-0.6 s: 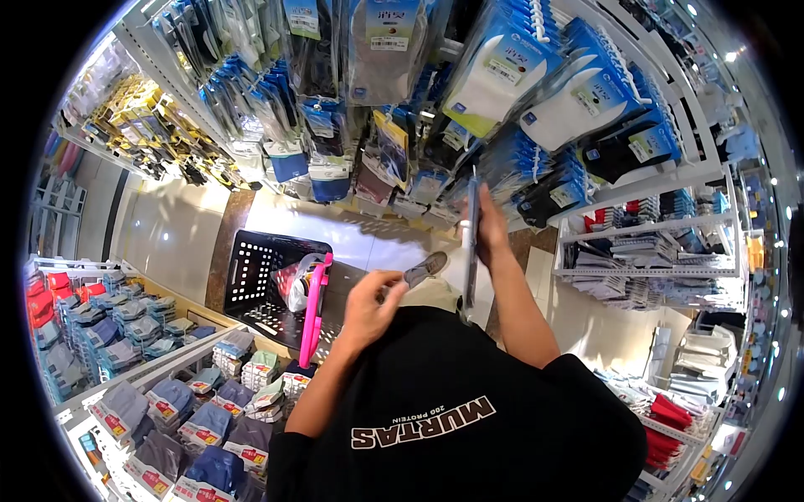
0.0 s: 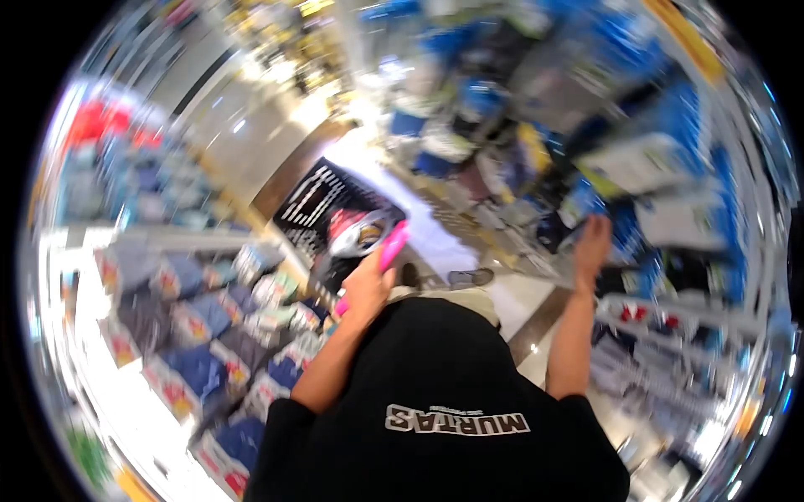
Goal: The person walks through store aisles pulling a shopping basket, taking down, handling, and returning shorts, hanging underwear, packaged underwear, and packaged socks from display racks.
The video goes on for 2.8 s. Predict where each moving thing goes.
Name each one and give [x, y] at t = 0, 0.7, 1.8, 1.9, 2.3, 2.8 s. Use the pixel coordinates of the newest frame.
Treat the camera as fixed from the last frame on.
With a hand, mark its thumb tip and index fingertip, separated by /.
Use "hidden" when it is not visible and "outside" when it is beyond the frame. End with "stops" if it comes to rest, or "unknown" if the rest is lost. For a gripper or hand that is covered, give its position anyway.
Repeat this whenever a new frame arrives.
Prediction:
black shopping basket with pink handle: [342, 228] [306, 228] [292, 162] [286, 159] [262, 143] [284, 120]
left hand: [395, 270]/[384, 246] [363, 247]/[357, 232] [301, 137]/[290, 138] [294, 137]/[286, 135] [283, 140]/[276, 138] [277, 134]/[271, 135]
right hand: [593, 216]/[594, 217] [555, 235]/[575, 228] [490, 259]/[496, 249] [504, 247]/[509, 237] [613, 121]/[635, 122] [565, 108]/[583, 101]

